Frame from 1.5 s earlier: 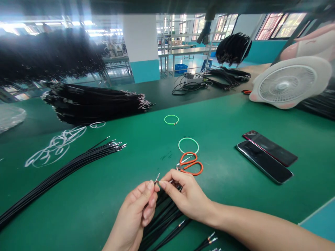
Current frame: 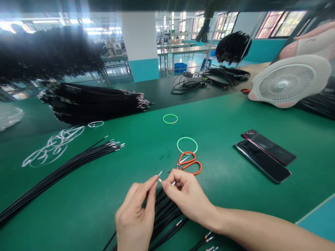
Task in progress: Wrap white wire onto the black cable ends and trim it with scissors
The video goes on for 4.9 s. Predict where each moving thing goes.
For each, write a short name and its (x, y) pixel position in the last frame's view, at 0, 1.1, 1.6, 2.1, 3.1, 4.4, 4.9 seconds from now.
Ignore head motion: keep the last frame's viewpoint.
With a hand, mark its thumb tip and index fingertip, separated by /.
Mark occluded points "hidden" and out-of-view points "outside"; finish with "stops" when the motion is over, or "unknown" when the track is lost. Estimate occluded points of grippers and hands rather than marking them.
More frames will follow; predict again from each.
left hand: (156, 186)/(160, 176) (157, 187)/(159, 177) (155, 187)/(159, 177) (156, 179)/(154, 177) (154, 177)/(155, 182) (158, 178)/(156, 190) (157, 178)/(156, 192)
right hand: (163, 181)/(169, 189) (162, 181)/(169, 188) (162, 180)/(169, 187) (159, 180)/(163, 187) (158, 183)/(160, 190) stops

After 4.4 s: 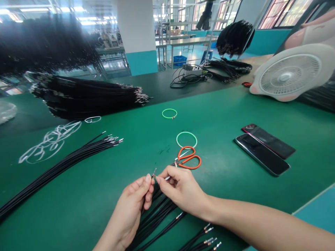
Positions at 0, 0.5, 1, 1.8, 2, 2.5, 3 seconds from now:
single black cable: (153, 178) (152, 178) (155, 179) (161, 180) hidden hidden hidden
left hand: (156, 173)/(155, 184) (156, 173)/(155, 186) (156, 176)/(159, 187) (163, 184)/(158, 182) (158, 176)/(156, 182) (158, 177)/(155, 174) (157, 175)/(152, 167)
right hand: (157, 178)/(158, 185) (157, 177)/(159, 185) (161, 173)/(153, 174) (168, 169)/(169, 176) (167, 181)/(154, 168) (163, 177)/(164, 184) (164, 177)/(160, 184)

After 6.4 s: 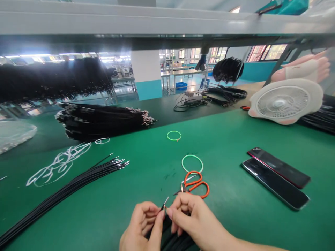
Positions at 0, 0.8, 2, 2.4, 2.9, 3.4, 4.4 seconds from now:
single black cable: (163, 207) (165, 206) (162, 207) (162, 207) (162, 207) (163, 208) (167, 215)
right hand: (164, 207)/(172, 216) (167, 206)/(174, 216) (164, 206)/(164, 213) (165, 208)/(166, 214) (165, 207)/(165, 216) (166, 209)/(166, 216) (170, 206)/(164, 210)

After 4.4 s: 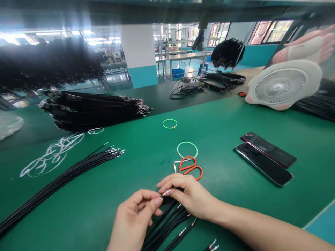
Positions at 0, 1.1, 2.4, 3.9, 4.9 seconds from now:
orange-handled scissors: (188, 168) (188, 168) (188, 168) (201, 200) (195, 198)
single black cable: (162, 197) (169, 204) (171, 204) (171, 201) (172, 204)
left hand: (161, 196)/(161, 199) (161, 213)/(173, 207) (164, 210)/(170, 213) (173, 197)/(173, 202) (175, 199)/(174, 205)
right hand: (165, 189)/(159, 193) (164, 195)/(176, 204) (168, 194)/(175, 204) (197, 206)/(191, 194) (188, 195)/(189, 194)

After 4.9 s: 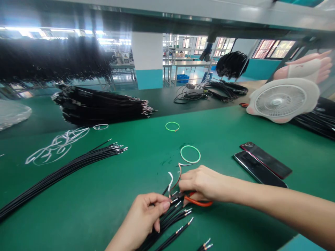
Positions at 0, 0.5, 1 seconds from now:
orange-handled scissors: (193, 198) (190, 171) (198, 171)
left hand: (174, 198)/(172, 205) (169, 205)/(166, 198) (168, 201)/(162, 200)
right hand: (186, 196)/(187, 195) (186, 183)/(187, 186) (172, 199)/(173, 203)

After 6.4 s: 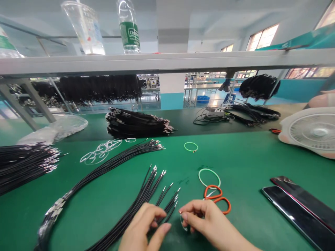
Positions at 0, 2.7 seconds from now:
right hand: (179, 212)/(179, 214) (183, 206)/(183, 212)

